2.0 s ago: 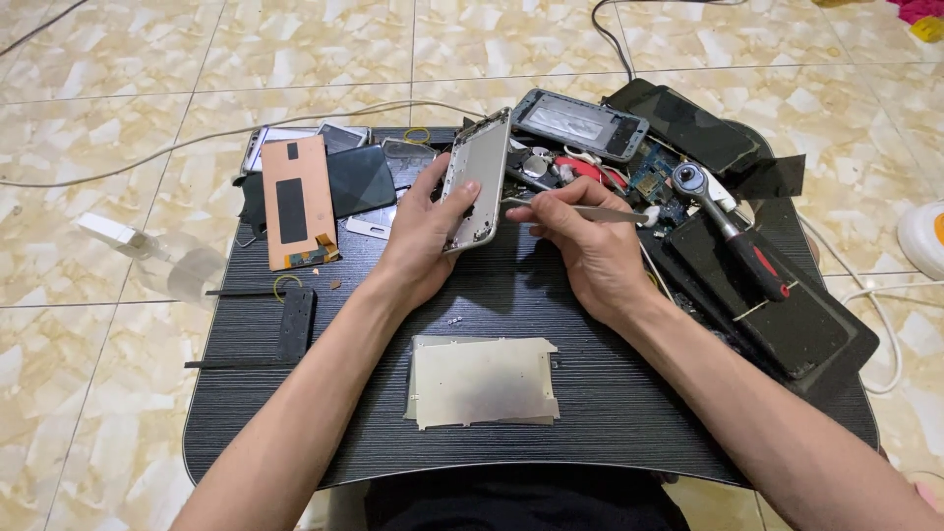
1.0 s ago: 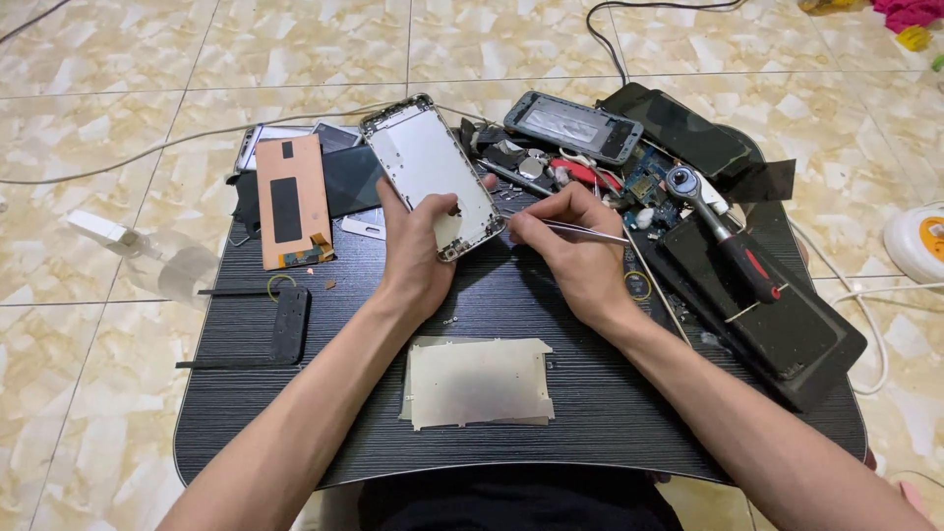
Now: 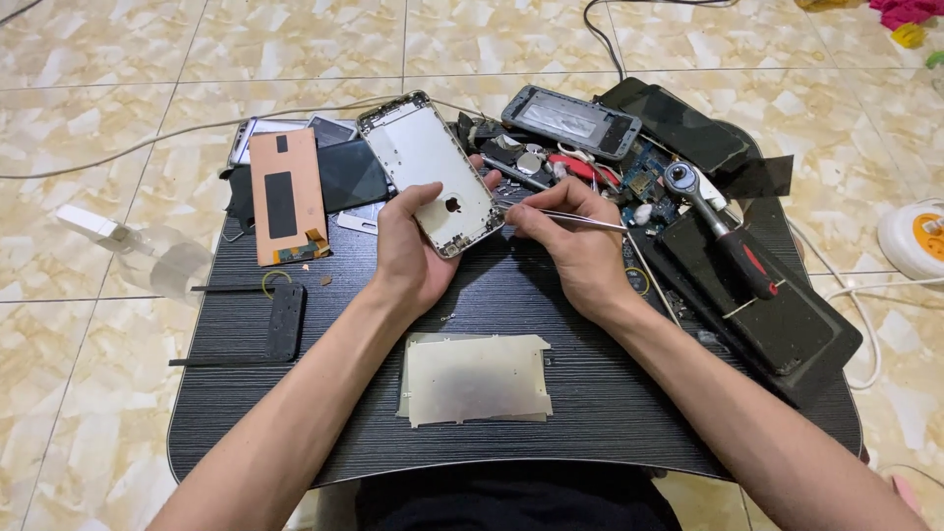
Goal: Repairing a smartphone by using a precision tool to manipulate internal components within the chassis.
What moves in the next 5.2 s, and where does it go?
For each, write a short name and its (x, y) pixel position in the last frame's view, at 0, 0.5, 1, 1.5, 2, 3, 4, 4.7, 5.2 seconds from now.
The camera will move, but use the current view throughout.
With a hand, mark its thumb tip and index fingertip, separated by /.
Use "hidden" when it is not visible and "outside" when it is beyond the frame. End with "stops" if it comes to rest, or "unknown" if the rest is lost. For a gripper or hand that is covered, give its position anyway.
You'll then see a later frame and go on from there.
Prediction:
left hand: (442, 198)/(458, 153) (439, 184)/(458, 158) (399, 163)/(471, 157) (376, 160)/(468, 159) (379, 159)/(471, 163) (377, 160)/(473, 164) (402, 159)/(431, 168) (388, 158)/(471, 149) (379, 157)/(458, 149)
right hand: (509, 209)/(521, 201) (523, 194)/(532, 198) (526, 185)/(533, 200) (506, 213)/(515, 209) (507, 211)/(514, 210) (514, 199)/(516, 211) (520, 193)/(522, 203) stops

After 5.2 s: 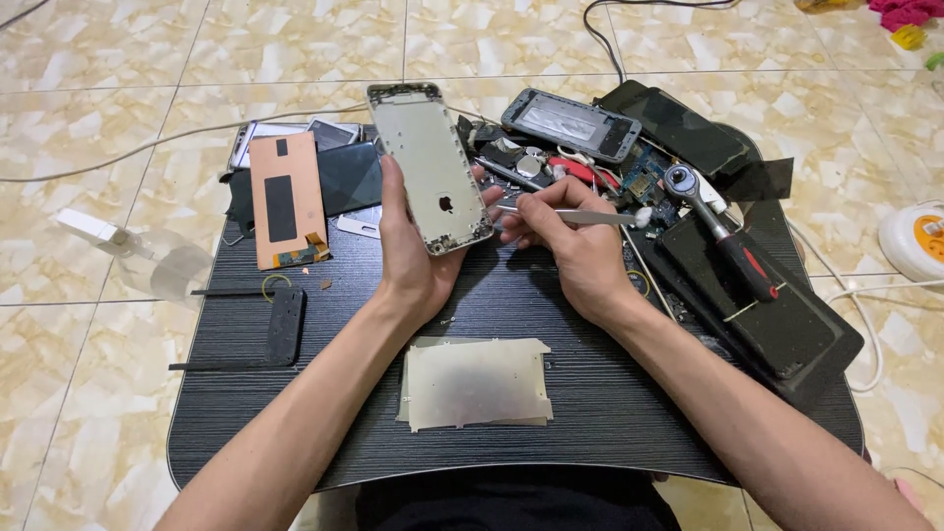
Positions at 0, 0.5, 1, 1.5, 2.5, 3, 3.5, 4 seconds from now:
silver smartphone chassis: (429, 167) (383, 161) (412, 171) (412, 173) (429, 171) stops
curved metal tweezers: (566, 215) (492, 262) (501, 264) stops
gray precision screwdriver: (510, 176) (510, 176) (511, 177) (535, 144) (557, 175) (548, 197) stops
left hand: (381, 161)/(459, 153) (344, 164)/(412, 147) (368, 167)/(441, 153) (368, 166)/(440, 155) (383, 161)/(462, 154) stops
right hand: (521, 197)/(522, 205) (455, 298)/(465, 226) (534, 198)/(554, 188) (568, 171)/(571, 175) (535, 182)/(601, 110) (523, 200)/(600, 132) stops

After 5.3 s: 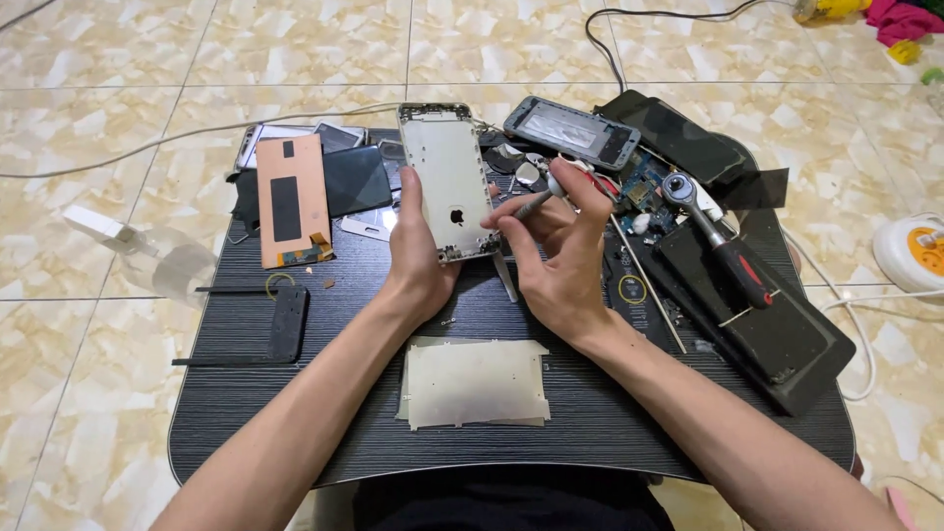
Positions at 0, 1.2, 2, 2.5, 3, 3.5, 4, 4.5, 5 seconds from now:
silver smartphone chassis: (447, 181) (450, 180) (466, 180) (460, 179) (455, 180) (455, 179) (460, 179) (457, 179) (442, 172)
gray precision screwdriver: (529, 207) (523, 204) (531, 197) (527, 198) (547, 194) (542, 203) (543, 198) (550, 186) (546, 190)
left hand: (404, 166)/(467, 169) (408, 163)/(468, 164) (430, 162)/(482, 169) (420, 162)/(492, 167) (414, 163)/(480, 163) (414, 163)/(480, 167) (417, 161)/(487, 170) (414, 160)/(485, 167) (442, 169)/(453, 156)
right hand: (503, 220)/(560, 158) (488, 229)/(535, 163) (509, 218)/(559, 151) (503, 220)/(546, 160) (529, 210)/(579, 152) (511, 218)/(574, 159) (512, 210)/(574, 154) (528, 202)/(589, 136) (522, 200)/(584, 145)

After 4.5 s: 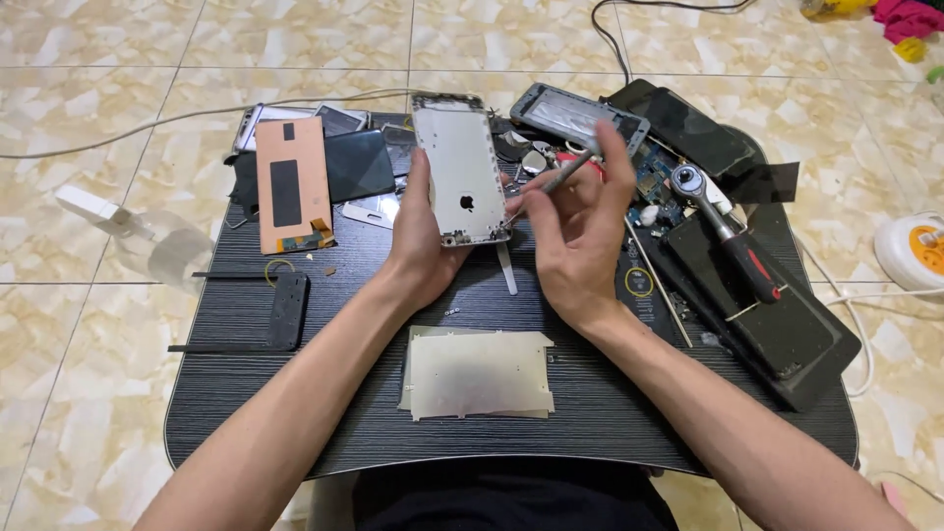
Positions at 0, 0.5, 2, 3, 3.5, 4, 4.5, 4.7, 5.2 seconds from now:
silver smartphone chassis: (460, 168) (446, 160) (446, 150) (443, 150) (445, 149) (453, 153) (472, 150) stops
gray precision screwdriver: (558, 177) (553, 180) (538, 183) (538, 184) (536, 185) (516, 200) hidden hidden hidden
left hand: (417, 148)/(490, 157) (446, 157)/(456, 144) (467, 149)/(458, 149) (460, 147)/(457, 149) (462, 146)/(455, 150) (458, 147)/(452, 143) (474, 149)/(482, 153) (474, 150)/(482, 157) (473, 148)/(496, 175)
right hand: (533, 193)/(599, 125) (528, 191)/(595, 134) (522, 196)/(569, 136) (525, 196)/(569, 137) (522, 198)/(564, 137) (493, 218)/(524, 165) (482, 243)/(471, 213) (474, 239)/(470, 204) (483, 238)/(475, 203)

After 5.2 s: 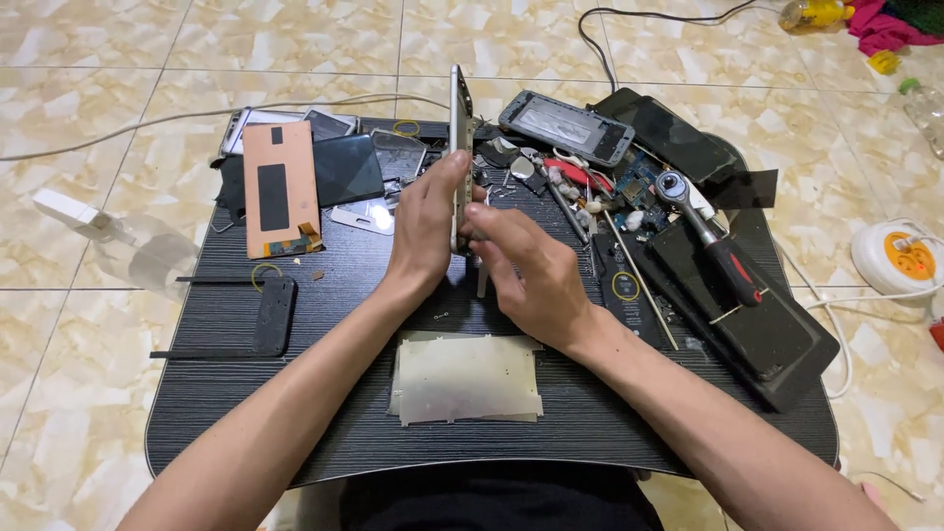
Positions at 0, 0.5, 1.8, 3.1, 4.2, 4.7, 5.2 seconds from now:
gray precision screwdriver: hidden (515, 205) (519, 202) (490, 215) hidden (505, 211) (502, 209)
left hand: (460, 152)/(483, 179) (436, 141)/(475, 172) (431, 137)/(472, 168) (453, 142)/(473, 159) (462, 161)/(463, 155) (443, 155)/(464, 159) (447, 149)/(454, 154)
right hand: (471, 241)/(463, 206) (495, 218)/(538, 159) (502, 212)/(550, 157) (480, 229)/(497, 182) (466, 244)/(450, 227) (511, 214)/(532, 165) (506, 213)/(523, 165)

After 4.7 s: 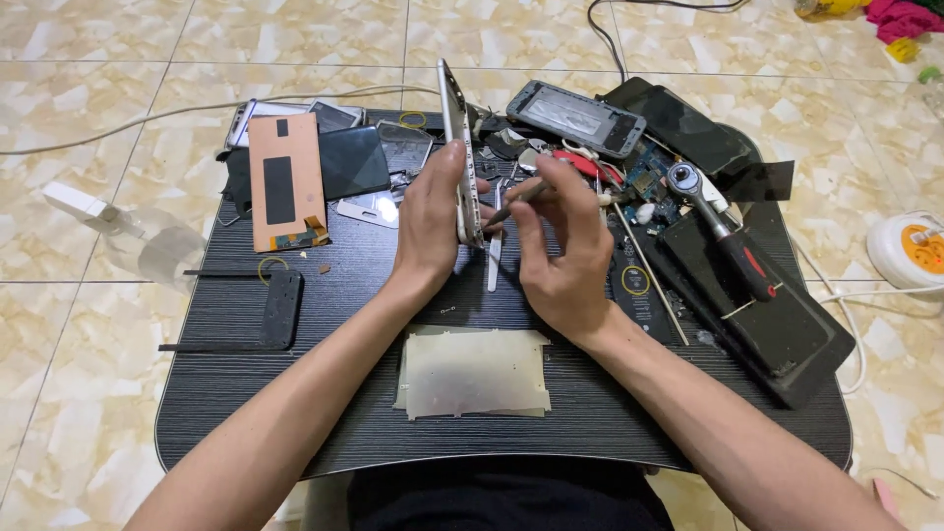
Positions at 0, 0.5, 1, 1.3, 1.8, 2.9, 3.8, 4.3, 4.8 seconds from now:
left hand: (451, 144)/(472, 149) (455, 139)/(462, 144) (463, 139)/(464, 141) stops
right hand: (520, 205)/(543, 154) (515, 204)/(533, 154) (514, 209)/(530, 157) (505, 210)/(516, 164) (484, 221)/(473, 193) (481, 225)/(469, 202) (485, 219)/(491, 177) (498, 213)/(511, 167) (503, 211)/(521, 157)

